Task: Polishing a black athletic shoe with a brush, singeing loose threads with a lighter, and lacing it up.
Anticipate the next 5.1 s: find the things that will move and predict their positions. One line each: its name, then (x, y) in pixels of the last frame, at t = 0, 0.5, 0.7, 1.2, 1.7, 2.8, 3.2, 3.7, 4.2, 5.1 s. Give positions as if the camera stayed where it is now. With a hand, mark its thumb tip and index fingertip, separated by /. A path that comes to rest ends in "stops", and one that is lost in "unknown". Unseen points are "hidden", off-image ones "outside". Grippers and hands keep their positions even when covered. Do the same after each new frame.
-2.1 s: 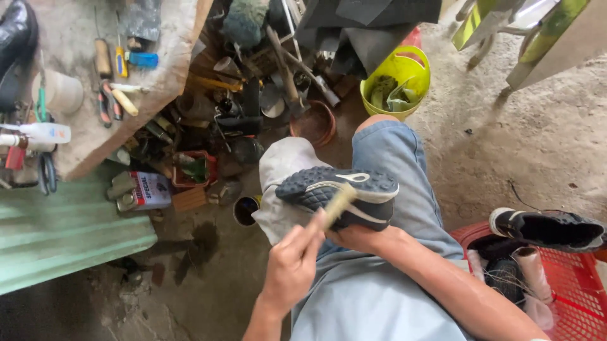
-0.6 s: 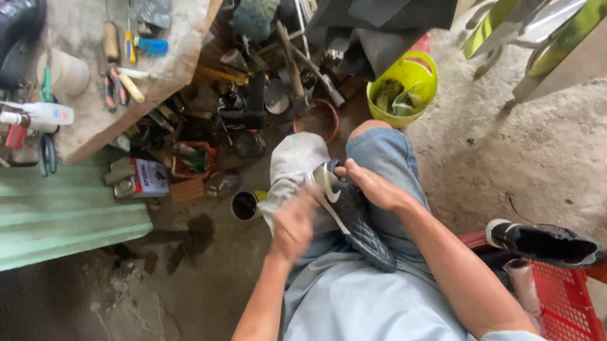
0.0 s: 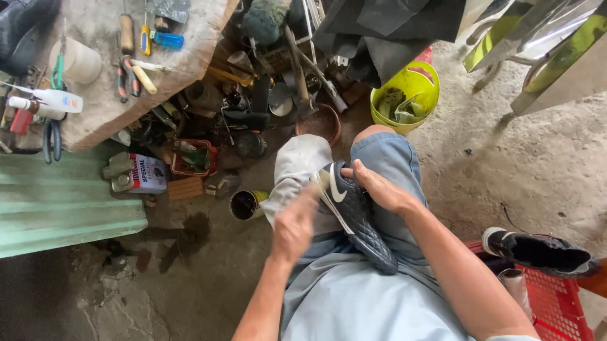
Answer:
black quilted athletic shoe: (355, 216) (321, 182) (307, 188) (327, 171) (337, 181) (319, 192) (316, 189) (316, 193) (337, 202) (355, 189)
wooden-handled shoe brush: (314, 189) (281, 173) (271, 185) (295, 218) (316, 189) (300, 185) (315, 191) (291, 171) (294, 179) (351, 214)
left hand: (325, 202)/(330, 185) (281, 198)/(288, 182) (267, 206)/(266, 185) (288, 236)/(287, 216) (310, 206)/(312, 189) (298, 201)/(301, 184) (305, 197)/(308, 183) (284, 178)/(288, 163) (290, 186)/(294, 170) (308, 193)/(313, 175)
right hand: (360, 162)/(338, 170) (327, 210)/(329, 203) (311, 210)/(313, 209) (306, 235)/(312, 210) (343, 226)/(351, 216) (325, 254)/(334, 226) (320, 241)/(333, 225) (323, 236)/(334, 228) (343, 222)/(346, 225) (376, 173)/(350, 196)

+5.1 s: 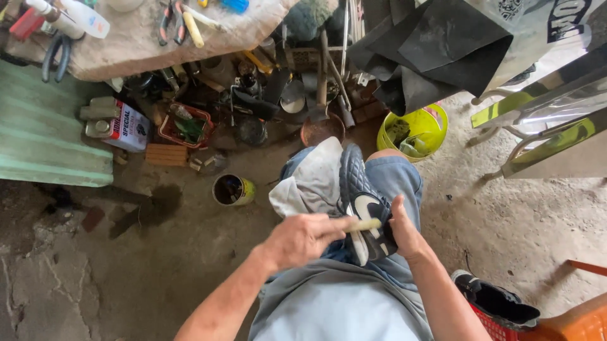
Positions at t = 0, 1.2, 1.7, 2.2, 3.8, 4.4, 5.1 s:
black quilted athletic shoe: (363, 204) (340, 208) (341, 196) (335, 195) (336, 203) (347, 202) (378, 163)
wooden-handled shoe brush: (358, 226) (313, 183) (308, 173) (304, 170) (334, 204) (288, 175) (272, 209)
left hand: (322, 195)/(331, 179) (305, 196)/(317, 179) (302, 191)/(303, 172) (297, 189)/(299, 169) (317, 214)/(327, 199) (283, 196)/(279, 174) (289, 223)/(265, 213)
right hand: (393, 194)/(353, 210) (349, 247)/(360, 244) (348, 238)/(353, 210) (347, 201)/(340, 209) (328, 236)/(317, 220) (333, 217)/(341, 230) (427, 179)/(397, 157)

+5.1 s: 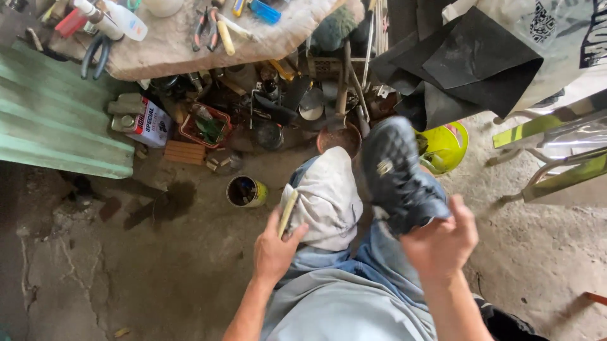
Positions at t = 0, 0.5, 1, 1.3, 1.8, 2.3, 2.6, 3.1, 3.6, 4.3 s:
black quilted athletic shoe: (400, 175) (401, 187) (350, 201) (350, 201) (355, 209) (357, 215) (358, 215) (368, 207) (332, 241) (325, 219)
wooden-handled shoe brush: (286, 211) (235, 230) (334, 194) (337, 191) (310, 176) (349, 215) (348, 214) (325, 219) (290, 197) (262, 199)
white cloth: (325, 199) (315, 202) (332, 188) stops
left hand: (302, 227)/(279, 215) (253, 238)/(250, 242) (324, 207)/(329, 193) (327, 200)/(333, 187) (311, 188)/(323, 173) (331, 229)/(343, 208) (331, 230)/(338, 208) (309, 236)/(318, 215) (292, 214)/(295, 196) (283, 210)/(282, 192)
right hand: (451, 196)/(420, 171) (458, 185)/(418, 172) (381, 179)/(340, 189) (383, 185)/(343, 194) (356, 212)/(333, 207) (332, 251)/(328, 244) (331, 246)/(337, 245) (335, 242)/(351, 246) (344, 236)/(354, 242) (342, 214)/(341, 221)

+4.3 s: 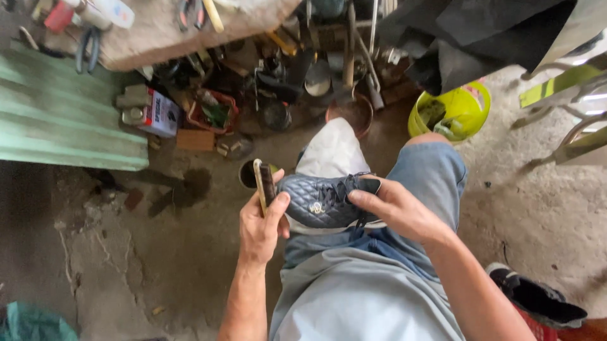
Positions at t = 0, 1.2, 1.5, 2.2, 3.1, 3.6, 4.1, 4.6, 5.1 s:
black quilted athletic shoe: (330, 201) (345, 198) (379, 161) (315, 203) outside outside outside hidden hidden
wooden-handled shoe brush: (264, 186) (315, 153) (316, 218) (248, 216) outside outside outside (255, 54) (312, 145)
left hand: (286, 195)/(285, 176) (309, 176)/(313, 162) (316, 236)/(318, 220) (262, 214)/(276, 217) outside outside outside (286, 76)/(296, 84) (317, 149)/(320, 153)
right hand: (347, 195)/(347, 202) (353, 199)/(386, 210) (395, 172)/(400, 184) (332, 222)/(321, 191) (439, 194)/(447, 176) unknown

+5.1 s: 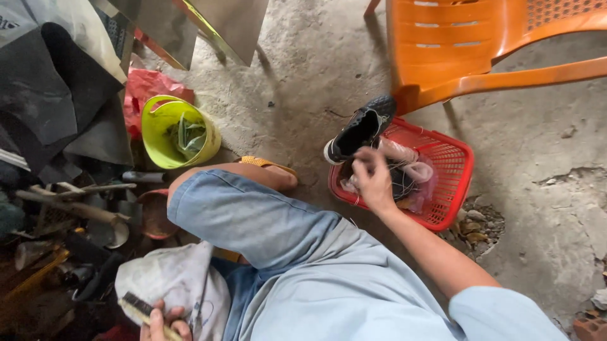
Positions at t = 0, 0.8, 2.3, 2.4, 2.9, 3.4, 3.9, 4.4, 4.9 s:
black quilted athletic shoe: (360, 130) (285, 140) (191, 276) (175, 290) (178, 294) (181, 293) (192, 283) (177, 294) (177, 294)
wooden-handled shoe brush: (150, 315) outside outside stops
black shoelace: hidden hidden (171, 285) (171, 285) (171, 285) (169, 286) outside outside (207, 326)
left hand: (155, 313)/(165, 303) outside (183, 325)/(158, 309) (200, 319)/(170, 308) (209, 313)/(164, 316) (178, 307)/(158, 306) outside outside (208, 340)/(194, 331)
right hand: (357, 164)/(359, 151) (305, 166)/(302, 161) (227, 276)/(192, 254) (221, 277)/(187, 280) (198, 300)/(182, 311) (212, 289)/(195, 300) (221, 276)/(200, 291) (233, 333)/(216, 335) outside/(187, 340)

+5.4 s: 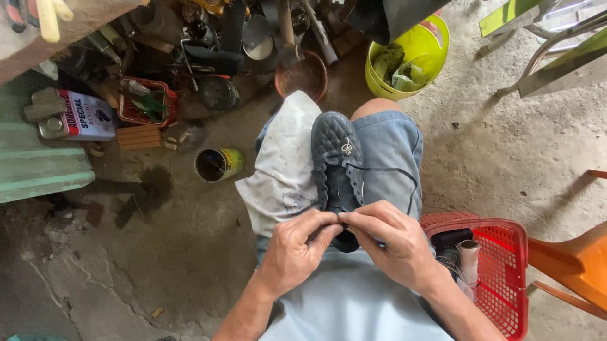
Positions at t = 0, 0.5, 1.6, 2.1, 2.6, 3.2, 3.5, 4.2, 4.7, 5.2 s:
black quilted athletic shoe: (338, 175) (337, 178) (333, 175) (333, 176) (333, 176) (336, 177) (335, 177) (341, 180) (374, 163) (342, 175)
black shoelace: (340, 220) (327, 186) (314, 180) (315, 181) (317, 190) (303, 181) (310, 178) (284, 201) (315, 166) (244, 179)
left hand: (339, 228)/(340, 221) (334, 190)/(312, 183) (308, 181)/(314, 182) (308, 182)/(313, 182) (320, 188)/(318, 179) (303, 179)/(303, 172) (305, 176)/(311, 173) (230, 200)/(235, 194) (296, 186)/(304, 175) (144, 208)/(142, 200)
right hand: (354, 227)/(346, 216) (348, 191)/(348, 186) (323, 180)/(324, 175) (322, 180)/(324, 178) (321, 179)/(322, 176) (328, 183)/(339, 151) (326, 181)/(349, 146) (361, 185)/(363, 181) (401, 171)/(406, 167) (354, 178)/(361, 177)

